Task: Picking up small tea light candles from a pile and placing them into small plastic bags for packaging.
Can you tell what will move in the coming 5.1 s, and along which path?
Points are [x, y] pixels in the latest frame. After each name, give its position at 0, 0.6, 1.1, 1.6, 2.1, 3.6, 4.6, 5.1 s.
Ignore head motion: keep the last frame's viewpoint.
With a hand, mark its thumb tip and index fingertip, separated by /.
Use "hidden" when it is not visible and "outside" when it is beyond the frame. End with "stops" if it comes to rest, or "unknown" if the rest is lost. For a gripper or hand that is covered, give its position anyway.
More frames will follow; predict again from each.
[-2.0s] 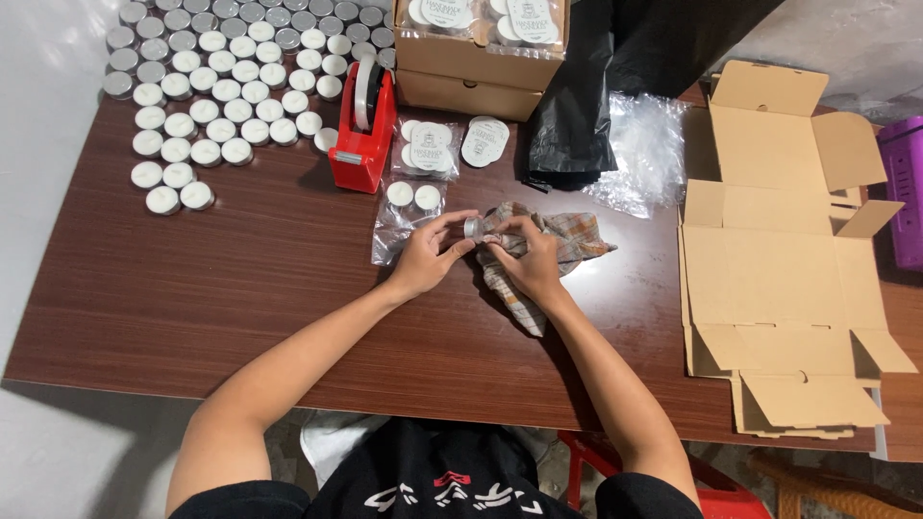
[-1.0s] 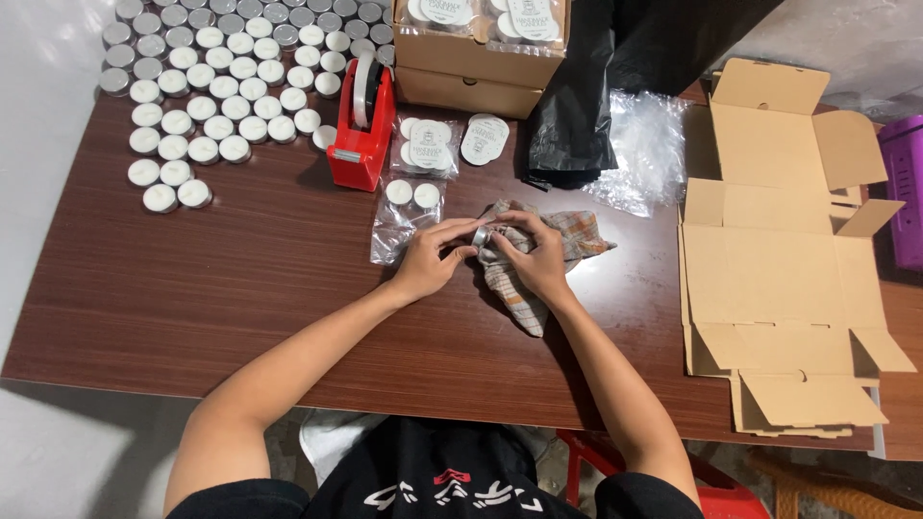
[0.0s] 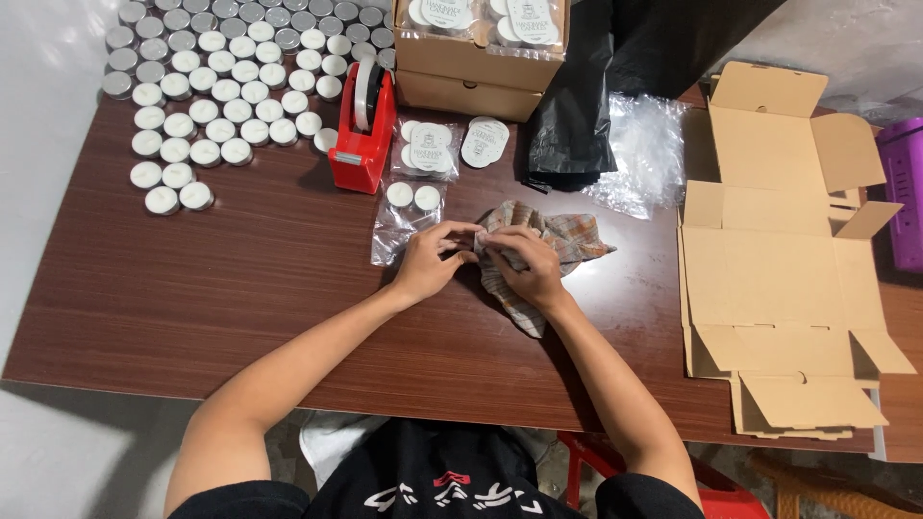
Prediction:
white tea light candle in metal cup: [480, 241] [476, 233] [481, 236] [482, 237] [474, 233] [464, 255] [425, 280] [425, 268]
left hand: [485, 253]/[481, 225] [477, 239]/[472, 220] [478, 242]/[479, 225] [482, 244]/[482, 223] [478, 242]/[474, 220] [403, 268]/[393, 260] [395, 259]/[398, 249] [411, 259]/[415, 250]
right hand: [486, 246]/[482, 237] [480, 250]/[481, 243] [493, 236]/[491, 221] [488, 244]/[481, 231] [486, 244]/[489, 218] [467, 261]/[469, 253] [435, 286]/[434, 282] [435, 277]/[431, 272]

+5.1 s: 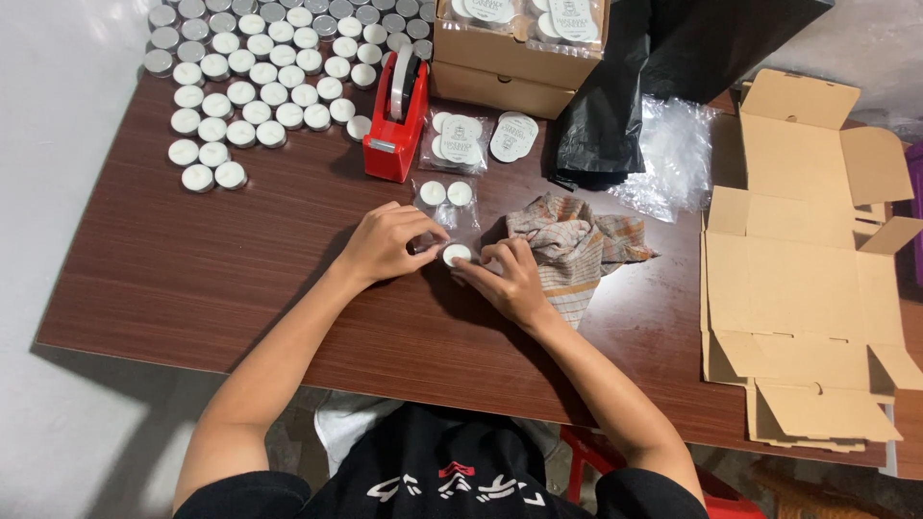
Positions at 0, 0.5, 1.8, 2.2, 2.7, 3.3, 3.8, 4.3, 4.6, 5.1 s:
white tea light candle in metal cup: [457, 255] [458, 257] [455, 217] stops
white tea light candle in metal cup: [229, 176] [229, 176] [229, 176] [229, 176] [229, 176] [229, 176] [239, 176] [283, 189] [476, 212] [521, 223]
left hand: [440, 247]/[444, 238] [437, 251]/[441, 240] [425, 246]/[436, 229] [422, 244]/[425, 225] [428, 266]/[430, 241] [416, 259]/[408, 232] [246, 197]/[240, 176] [294, 202]/[273, 177] [479, 234]/[480, 197] [520, 233]/[525, 208]
right hand: [462, 266]/[459, 261] [459, 266]/[457, 260] [458, 269]/[460, 245] [458, 268]/[456, 241] [452, 276]/[455, 232] [453, 276]/[456, 233] [452, 275]/[452, 229] [500, 263]/[495, 249] [532, 233]/[528, 214] [533, 226]/[525, 221]

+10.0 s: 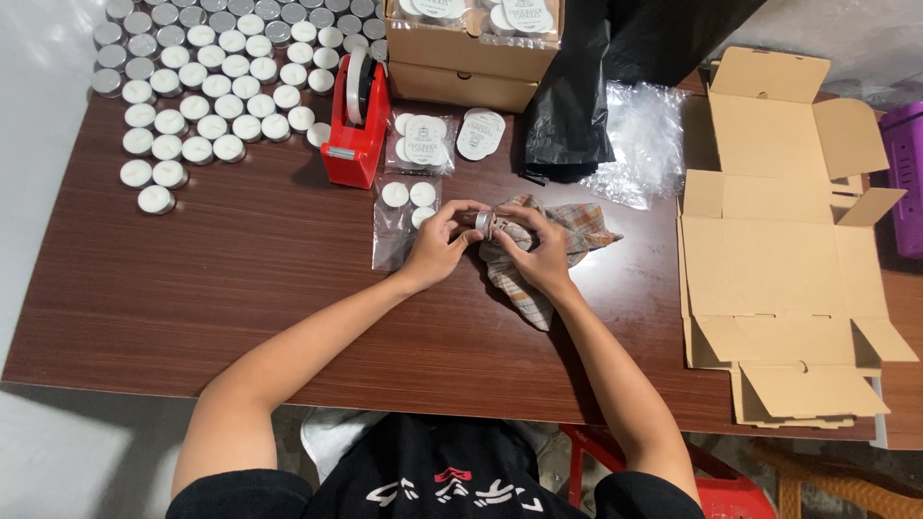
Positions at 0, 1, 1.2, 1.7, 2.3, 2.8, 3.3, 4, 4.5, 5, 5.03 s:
right hand: [494, 230]/[496, 205] [502, 222]/[495, 211] [501, 224]/[490, 210] [504, 219]/[496, 212] [504, 216]/[496, 213] [490, 235]/[487, 234] [497, 232]/[497, 226] [505, 218]/[501, 208] [504, 223]/[495, 216] [492, 232]/[485, 227] [490, 232]/[484, 225]

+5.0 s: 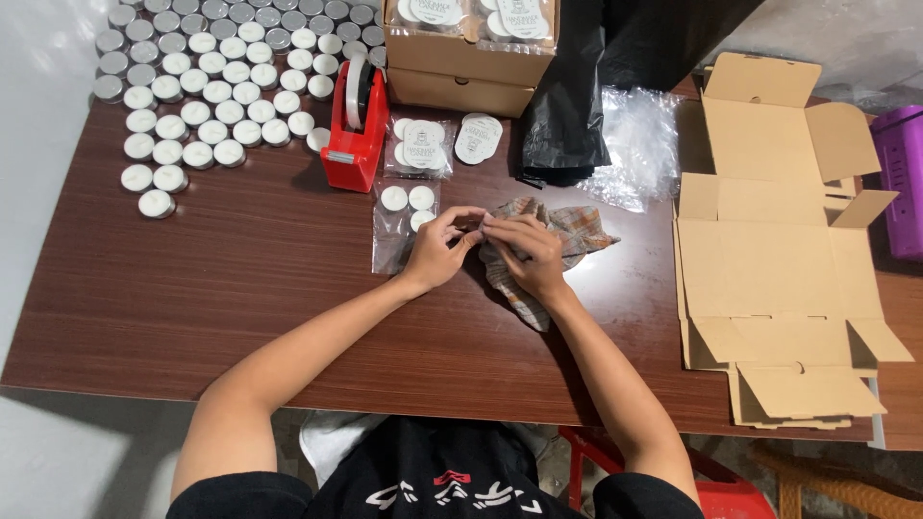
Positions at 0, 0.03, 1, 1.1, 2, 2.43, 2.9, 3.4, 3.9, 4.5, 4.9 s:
right hand: [490, 234]/[483, 229] [488, 235]/[482, 227] [488, 238]/[484, 241] [489, 236]/[487, 226] [504, 219]/[489, 214] [501, 224]/[498, 201] [492, 239]/[495, 228] [494, 230]/[488, 224] [486, 237]/[485, 234] [500, 226]/[491, 229] [501, 221]/[494, 216]

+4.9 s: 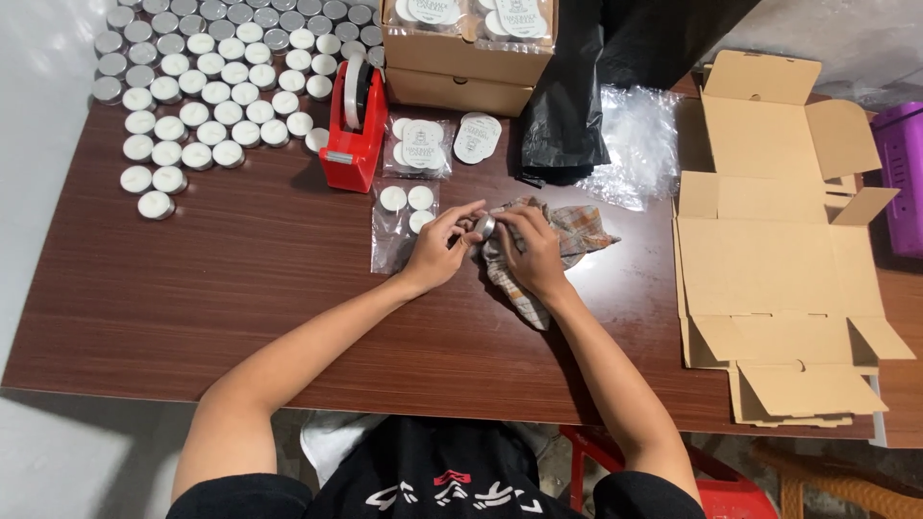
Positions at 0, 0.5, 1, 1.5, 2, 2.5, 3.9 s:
white tea light candle in metal cup: [485, 226] [474, 228] [473, 231] [471, 234] [428, 282] [424, 285] [405, 235]
left hand: [484, 234]/[485, 203] [478, 236]/[466, 202] [482, 230]/[464, 198] [424, 284]/[420, 228] [394, 274]/[391, 266] [390, 262]/[392, 247] [386, 265]/[384, 245]
right hand: [500, 221]/[493, 215] [482, 236]/[483, 229] [480, 239]/[483, 228] [480, 240]/[483, 233] [441, 286]/[443, 288] [435, 288]/[439, 289] [397, 288]/[410, 260]

